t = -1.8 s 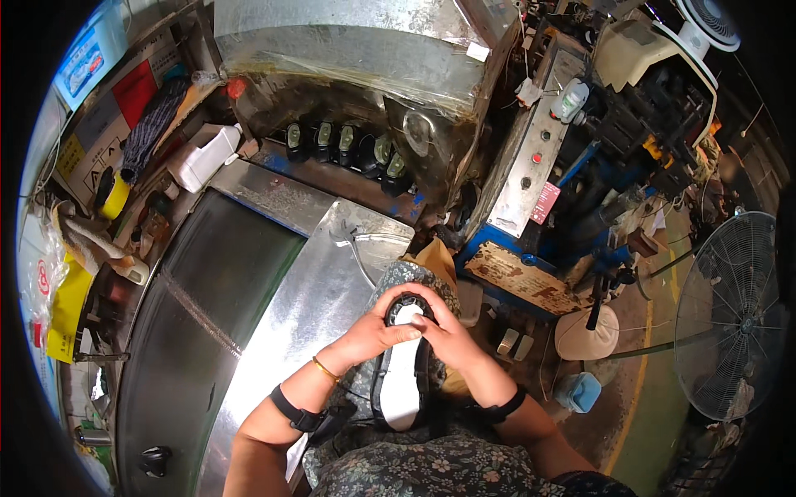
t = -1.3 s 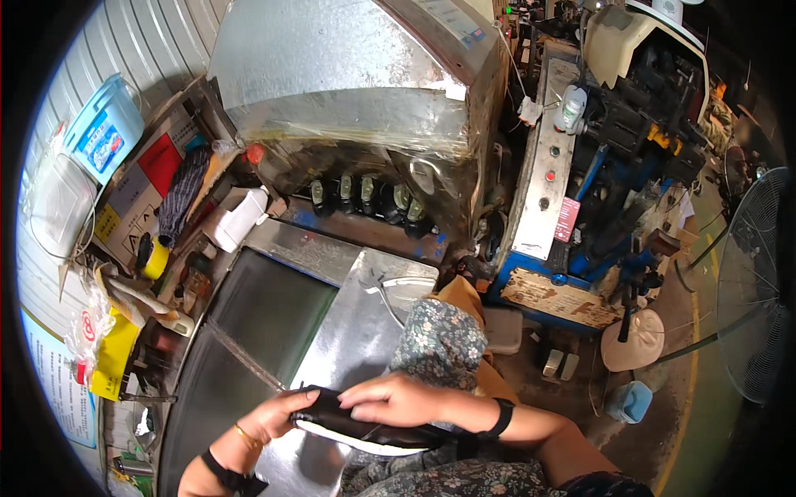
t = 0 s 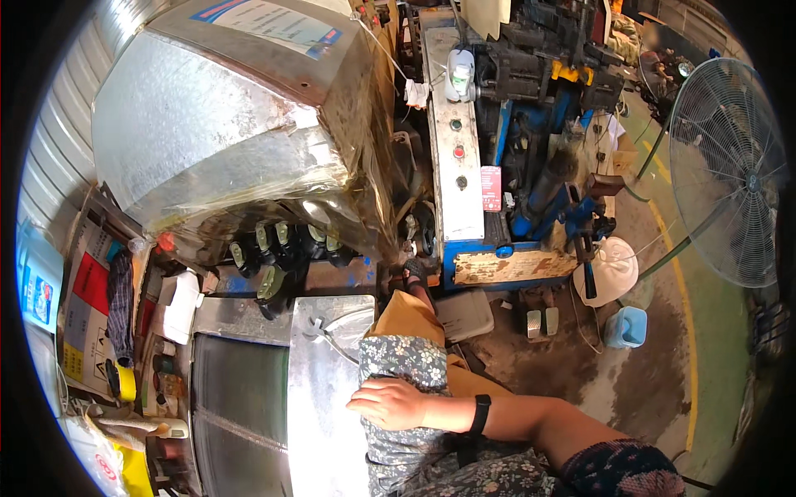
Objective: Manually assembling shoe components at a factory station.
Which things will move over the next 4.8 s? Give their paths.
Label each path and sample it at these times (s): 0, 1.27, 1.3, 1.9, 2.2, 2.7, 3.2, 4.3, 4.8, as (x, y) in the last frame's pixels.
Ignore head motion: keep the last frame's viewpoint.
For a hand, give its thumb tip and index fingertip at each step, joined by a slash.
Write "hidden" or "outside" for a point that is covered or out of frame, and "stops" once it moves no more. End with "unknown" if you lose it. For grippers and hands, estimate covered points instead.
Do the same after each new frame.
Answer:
left hand: outside (300, 491)/(286, 494) (301, 492)/(286, 494) (304, 492)/(287, 494) (306, 493)/(289, 496) (309, 493)/(290, 496) (311, 491)/(292, 489) outside outside

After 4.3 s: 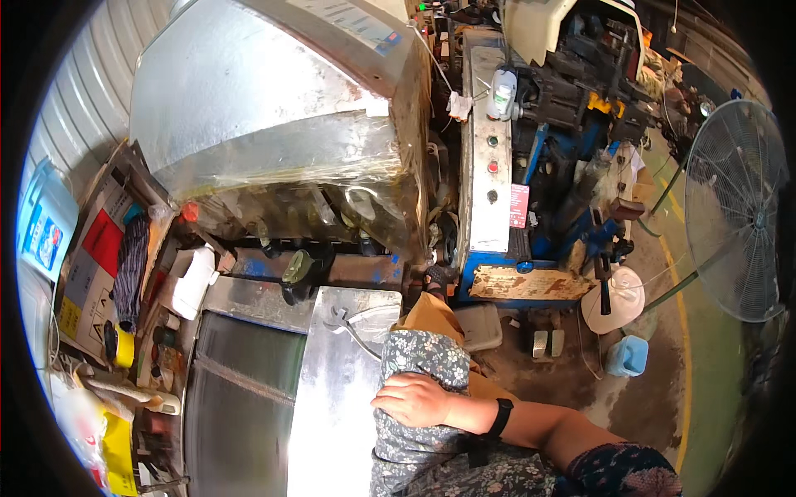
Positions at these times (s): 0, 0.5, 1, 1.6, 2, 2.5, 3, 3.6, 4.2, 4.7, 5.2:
black shoe on green last with white insole: hidden outside outside outside outside (348, 428) (453, 442) (440, 421) (437, 411) (418, 416) (426, 408)
left hand: outside outside outside (223, 471)/(231, 475) (229, 484)/(238, 479) (357, 472)/(333, 443) (425, 431)/(404, 370) (427, 397)/(407, 366) (413, 385)/(396, 364) (388, 390)/(384, 400) (394, 402)/(390, 378)
right hand: (389, 409)/(379, 404) (392, 411)/(383, 410) (398, 400)/(386, 400) (388, 404)/(377, 400) (383, 406)/(376, 403) (359, 389)/(350, 342) (418, 433)/(414, 401) (456, 413)/(450, 394) (430, 396)/(440, 377) (421, 408)/(430, 367) (435, 404)/(437, 365)

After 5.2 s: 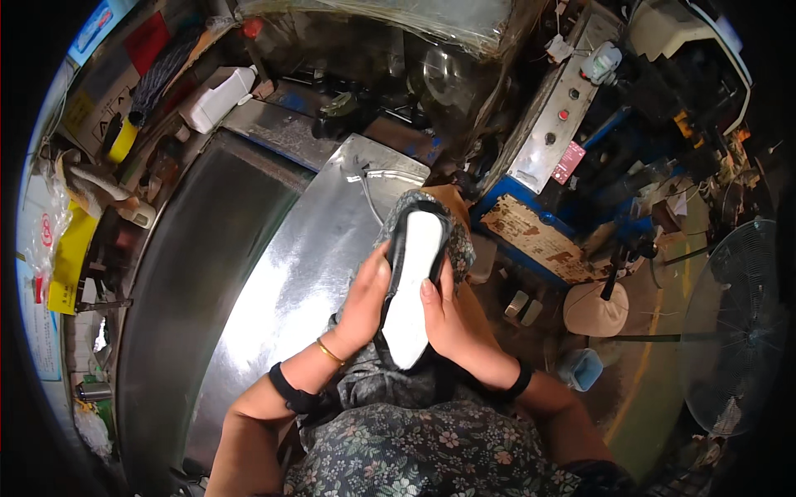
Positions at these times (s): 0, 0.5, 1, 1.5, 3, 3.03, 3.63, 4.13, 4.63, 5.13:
black shoe on green last with white insole: (412, 286) (416, 306) (409, 302) (407, 304) (381, 119) stops
left hand: (383, 264)/(387, 240) (424, 231)/(433, 220) (421, 229)/(431, 221) (420, 230)/(428, 219) (258, 303)/(255, 285) (243, 330)/(237, 314) (164, 400)/(149, 409) (198, 314)/(177, 305) (273, 326)/(249, 302) (399, 251)/(397, 218)
right hand: (424, 284)/(442, 248) (428, 229)/(412, 223) (431, 225)/(411, 218) (421, 253)/(423, 216) (433, 238)/(430, 230) (438, 234)/(434, 226) (419, 236)/(416, 230) (410, 244)/(407, 237) (396, 243)/(393, 237) (447, 265)/(460, 223)

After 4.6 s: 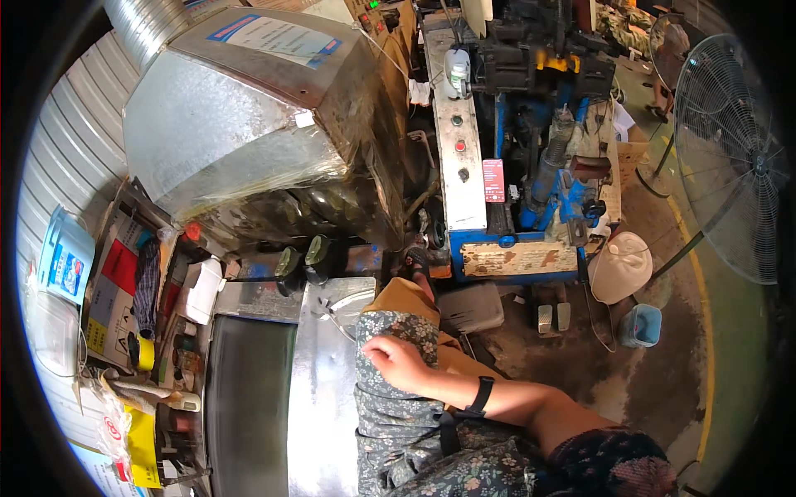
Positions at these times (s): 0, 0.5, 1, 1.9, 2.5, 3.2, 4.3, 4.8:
black shoe on green last with white insole: hidden (407, 390) (409, 392) (416, 381) (396, 379) (397, 405) (349, 441) (246, 343)
left hand: (313, 449)/(293, 439) (351, 369)/(352, 341) (381, 367)/(372, 348) (367, 343)/(374, 322) (376, 392)/(351, 371) (353, 358)/(364, 341) (305, 410)/(327, 414) (213, 342)/(201, 325)
right hand: (369, 355)/(366, 352) (379, 367)/(374, 333) (403, 384)/(396, 361) (422, 378)/(417, 349) (393, 388)/(396, 352) (361, 352)/(352, 346) (337, 461)/(308, 449) (363, 381)/(354, 380)

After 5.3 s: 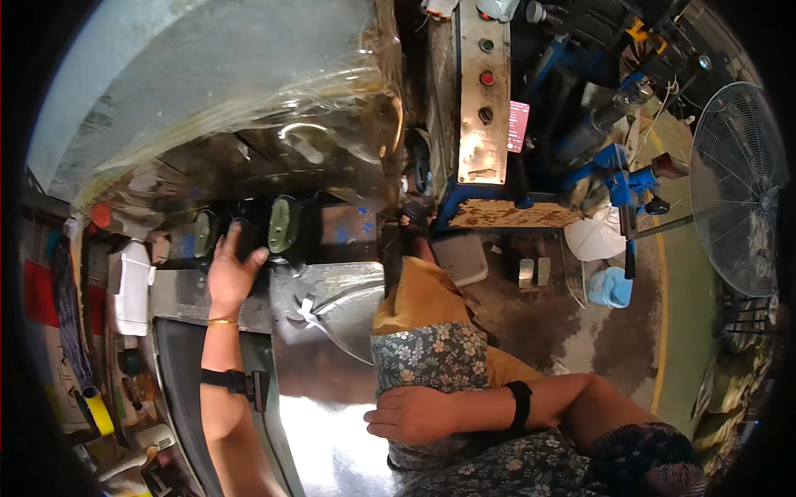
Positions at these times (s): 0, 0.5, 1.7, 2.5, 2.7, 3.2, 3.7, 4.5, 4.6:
black shoe on green last with white insole: (285, 227) (282, 212) (263, 234) stops
black shoe on green last with white insole: hidden hidden outside (506, 496) (517, 494) (491, 483) (471, 456) (477, 471) (459, 459)
left hand: (256, 248)/(232, 225) (308, 239)/(295, 198) outside (459, 455)/(396, 419) (474, 446)/(418, 407) (390, 410)/(414, 391) (419, 408)/(398, 379) (395, 421)/(409, 383) (389, 418)/(397, 385)
right hand: (392, 433)/(373, 425) (393, 436)/(372, 426) (379, 420)/(369, 421) (443, 450)/(432, 441) (451, 448)/(451, 439) (442, 469)/(436, 455) (471, 399)/(461, 380) (467, 416)/(459, 375) (456, 415)/(449, 366)

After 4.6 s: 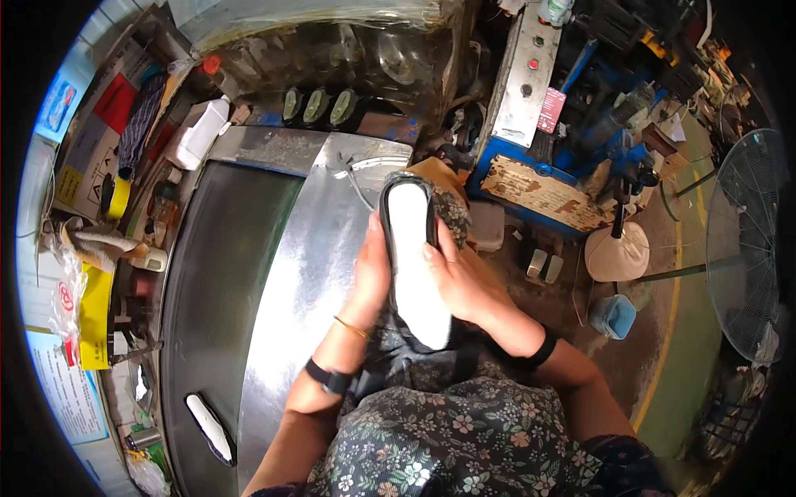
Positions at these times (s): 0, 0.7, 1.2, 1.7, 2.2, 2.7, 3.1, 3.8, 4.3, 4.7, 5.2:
black shoe on green last with white insole: (414, 261) (408, 278) (412, 282) (407, 283) (462, 289) (477, 236) (405, 103) (376, 109) stops
black shoe on last with white insole: (210, 427) (210, 427) (210, 427) (210, 427) (210, 427) (210, 427) (210, 427) (207, 399) (680, 378) (666, 348) (668, 294)
left hand: (375, 216)/(393, 206) (364, 217)/(388, 206) (412, 208)/(424, 200) (404, 206)/(418, 199) (487, 289)/(478, 223) (359, 252)/(358, 240) (291, 317)/(290, 307) (204, 405)/(192, 407) (375, 310)/(328, 253) (407, 265)/(379, 193) (375, 199)/(400, 205)
right hand: (428, 250)/(439, 215) (416, 273)/(434, 232) (415, 206)/(403, 201) (416, 229)/(403, 199) (494, 207)/(458, 198) (542, 239)/(538, 221) (412, 112)/(418, 91) (500, 218)/(495, 215) (388, 176)/(401, 137) (391, 236)/(390, 202) (405, 248)/(402, 219)

